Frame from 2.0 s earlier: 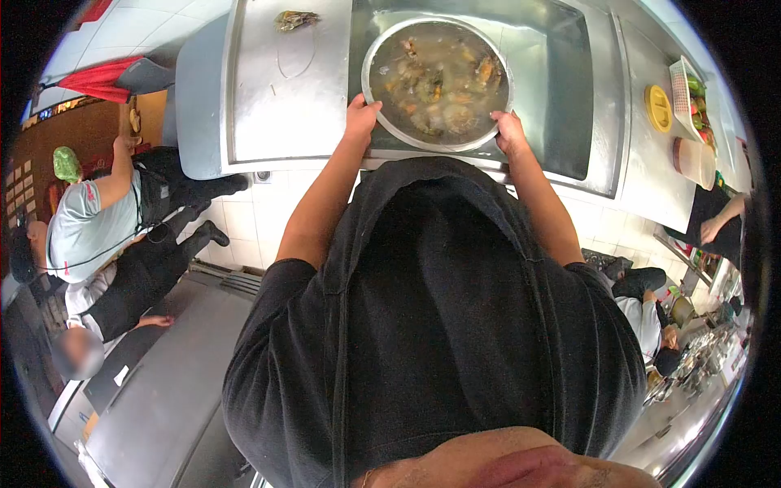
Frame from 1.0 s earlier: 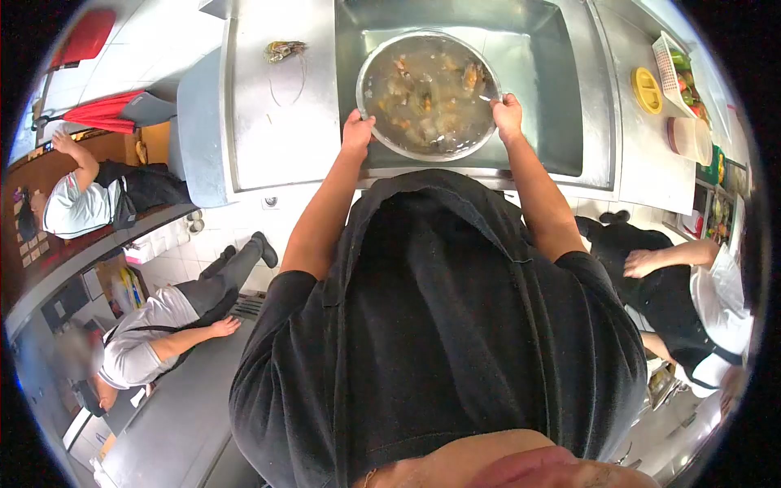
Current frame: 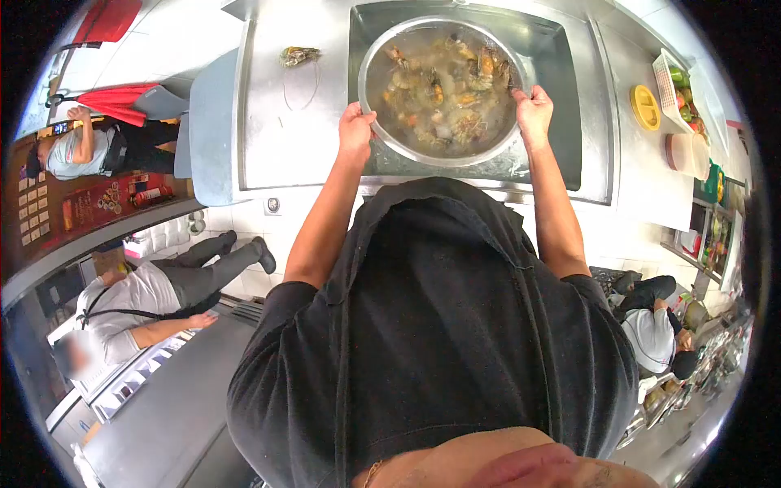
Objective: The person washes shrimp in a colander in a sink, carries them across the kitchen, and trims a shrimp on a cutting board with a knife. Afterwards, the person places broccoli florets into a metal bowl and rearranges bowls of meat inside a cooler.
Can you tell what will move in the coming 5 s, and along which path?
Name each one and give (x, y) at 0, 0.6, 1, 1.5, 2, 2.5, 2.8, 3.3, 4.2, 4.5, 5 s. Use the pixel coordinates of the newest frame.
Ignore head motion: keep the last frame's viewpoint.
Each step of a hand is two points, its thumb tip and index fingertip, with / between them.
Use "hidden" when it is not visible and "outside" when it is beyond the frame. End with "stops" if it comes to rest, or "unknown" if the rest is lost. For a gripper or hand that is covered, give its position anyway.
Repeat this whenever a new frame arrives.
metal colander of shrimp: (443, 91) (446, 74) (448, 74) (445, 90) (448, 91) (446, 94) (443, 94) (438, 98) (429, 63) (423, 61) (431, 58)
left hand: (375, 112)/(373, 106) (366, 95)/(366, 89) (373, 95)/(374, 91) (384, 105)/(384, 103) (390, 109)/(390, 106) (388, 112)/(387, 108) (388, 114)/(386, 111) (383, 119)/(380, 116) (350, 95)/(349, 93) (343, 91)/(340, 90) (351, 86)/(348, 85)
right hand: (517, 91)/(522, 100) (528, 73)/(530, 78) (527, 75)/(530, 81) (512, 94)/(518, 92) (509, 97)/(520, 93) (506, 99)/(517, 93) (505, 98)/(513, 92) (501, 95)/(505, 92) (513, 51)/(516, 52) (513, 49)/(513, 48) (519, 48)/(519, 45)

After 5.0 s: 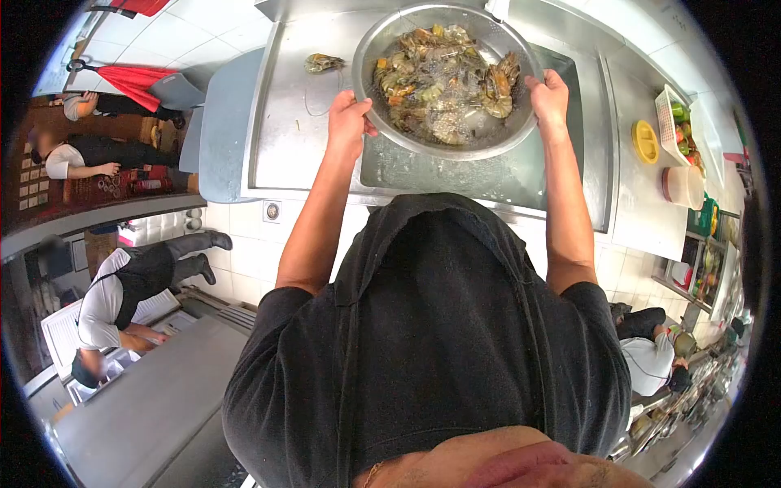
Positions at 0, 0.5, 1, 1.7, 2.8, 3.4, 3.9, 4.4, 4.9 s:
metal colander of shrimp: (447, 81) (473, 109) (477, 117) (474, 116) (447, 133) (456, 138) (465, 144) stops
single raw shrimp with long antennae: (323, 62) (323, 62) (323, 62) (323, 62) (323, 62) (323, 62) (323, 62) (322, 65) (347, 67)
left hand: (369, 100)/(367, 99) (410, 119)/(406, 119) (423, 123)/(418, 121) (420, 123)/(418, 123) (385, 138)/(388, 141) (334, 99)/(323, 90) (313, 73)/(298, 56) (320, 79)/(304, 64) (345, 79)/(333, 75)
right hand: (529, 77)/(529, 74) (535, 113)/(537, 113) (532, 127)/(540, 130) (528, 124)/(536, 127) (499, 155)/(497, 145) (507, 164)/(503, 156) (512, 175)/(509, 165) stops

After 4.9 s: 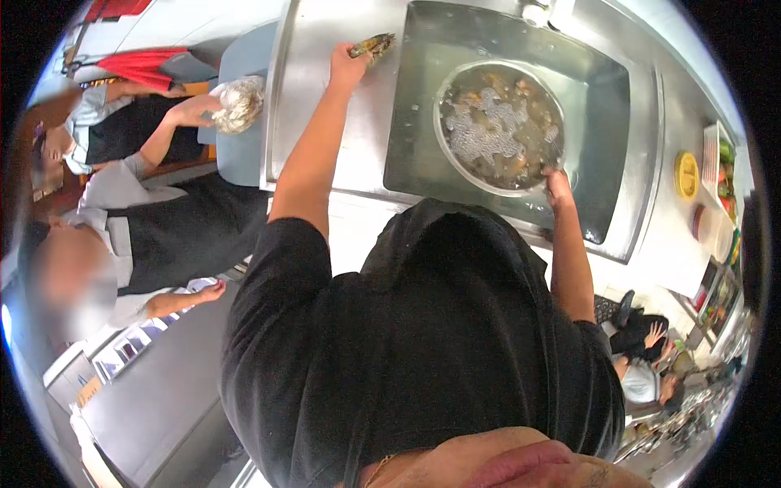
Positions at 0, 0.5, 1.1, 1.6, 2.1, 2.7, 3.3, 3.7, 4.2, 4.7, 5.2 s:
metal colander of shrimp: (499, 128) (492, 121) (489, 124) (494, 124) (505, 110) (523, 100) (521, 106) (520, 109) (541, 110) (541, 103) (558, 100)
single raw shrimp with long antennae: (371, 46) (463, 104) hidden hidden hidden hidden hidden hidden hidden hidden hidden
left hand: (370, 54)/(357, 49) (447, 101)/(442, 86) (429, 105)/(425, 105) (427, 108)/(426, 109) (422, 95)/(424, 96) (429, 72)/(430, 75) (454, 76)/(453, 77) (457, 79)/(455, 83) (482, 80)/(485, 86) (479, 70)/(480, 72) (481, 50)/(483, 53)
right hand: (545, 167)/(543, 161) (534, 158)/(531, 152) (541, 146)/(544, 141) (555, 139)/(558, 135) (578, 123)/(579, 120) (605, 115)/(606, 111) (587, 121)/(587, 126) (587, 127)/(582, 135) (599, 128)/(594, 135) (602, 123)/(596, 129) (629, 136)/(626, 148)

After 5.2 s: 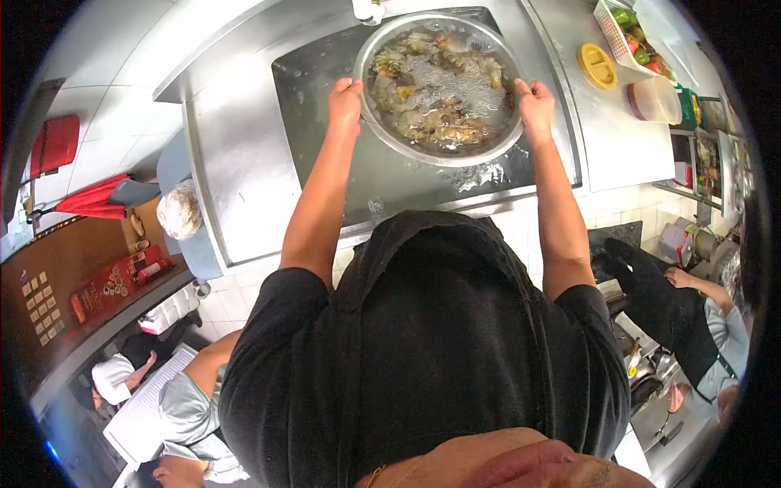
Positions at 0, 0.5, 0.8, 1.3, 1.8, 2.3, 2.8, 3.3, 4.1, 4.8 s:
metal colander of shrimp: (439, 88) (454, 77) (458, 87) (465, 103) (497, 96) (514, 128) (529, 135) (551, 145) (665, 192) (689, 196)
left hand: (355, 81)/(359, 82) (357, 62)/(360, 65) (359, 64)/(362, 67) (371, 77)/(372, 76) (408, 62)/(402, 62) (452, 79)/(445, 79) (470, 83)/(464, 84) (492, 90)/(488, 89) (643, 143)/(640, 134) (667, 140)/(667, 135)
right hand: (519, 81)/(522, 93) (544, 80)/(548, 87) (549, 96)/(554, 96) (547, 118)/(549, 114) (570, 123)/(575, 123) (567, 165)/(570, 167) (557, 192)/(550, 183) (565, 211)/(567, 193) (659, 234)/(661, 224) (683, 228)/(682, 226)

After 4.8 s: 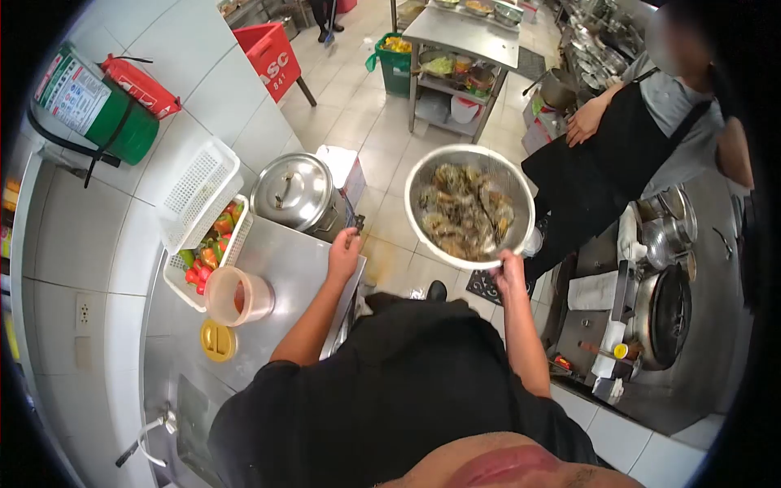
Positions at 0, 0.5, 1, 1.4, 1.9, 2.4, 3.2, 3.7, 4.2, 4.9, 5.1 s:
metal colander of shrimp: (470, 206) (448, 95) (414, 34) (393, 33) (370, 14) outside outside outside outside outside outside
left hand: (358, 236)/(356, 227) (356, 205)/(352, 201) (339, 127)/(335, 127) (341, 130)/(336, 131) (339, 140)/(337, 145) (299, 91)/(299, 93) (308, 50)/(308, 53) (312, 28)/(312, 31) (328, 11)/(328, 13) (339, 4)/(339, 6) outside
right hand: (500, 253)/(498, 249) (486, 124)/(484, 123) (449, 52)/(450, 52) (427, 44)/(425, 44) (397, 21)/(395, 22) (397, 6)/(397, 10) outside outside outside outside outside

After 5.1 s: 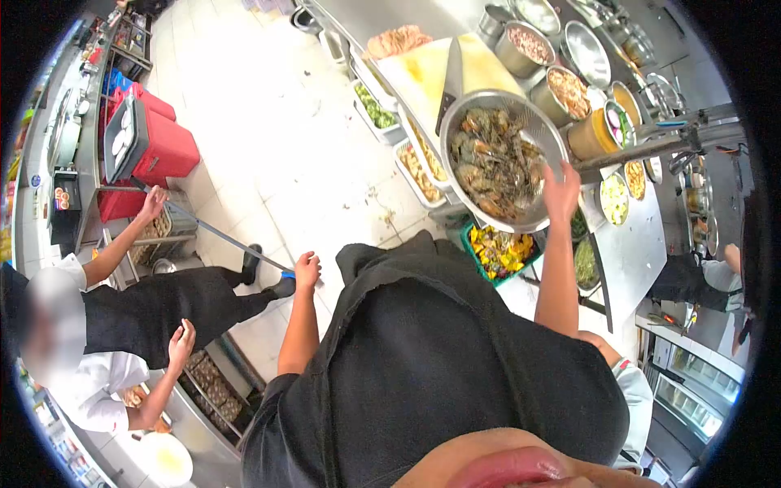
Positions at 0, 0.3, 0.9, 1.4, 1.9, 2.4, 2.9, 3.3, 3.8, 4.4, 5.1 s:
metal colander of shrimp: (504, 161) (520, 167) (519, 177) (488, 131) (439, 44) (448, 84) (470, 107) (369, 155) (324, 198) (329, 198) (317, 187)
black-handled chef's knife: (451, 85) (451, 85) (451, 85) (451, 85) (451, 85) (451, 85) (451, 85) (451, 85) (447, 119) (503, 167) (480, 187)
left hand: (316, 258)/(314, 252) (317, 252)/(317, 247) (323, 257)/(323, 254) (311, 265)/(310, 263) (308, 263)/(305, 259) (308, 293)/(305, 288) (289, 206)/(291, 207) (307, 174)/(316, 170) (289, 240)/(289, 231) (290, 241)/(289, 229) (281, 228)/(283, 226)
right hand: (548, 168)/(565, 160) (554, 214)/(547, 214) (544, 230)/(541, 225) (523, 190)/(522, 189) (461, 82)/(454, 80) (475, 135)/(473, 134) (467, 153)/(466, 152) (398, 194)/(411, 174) (428, 141)/(444, 134) (510, 190)/(512, 174) (489, 219)/(492, 202)

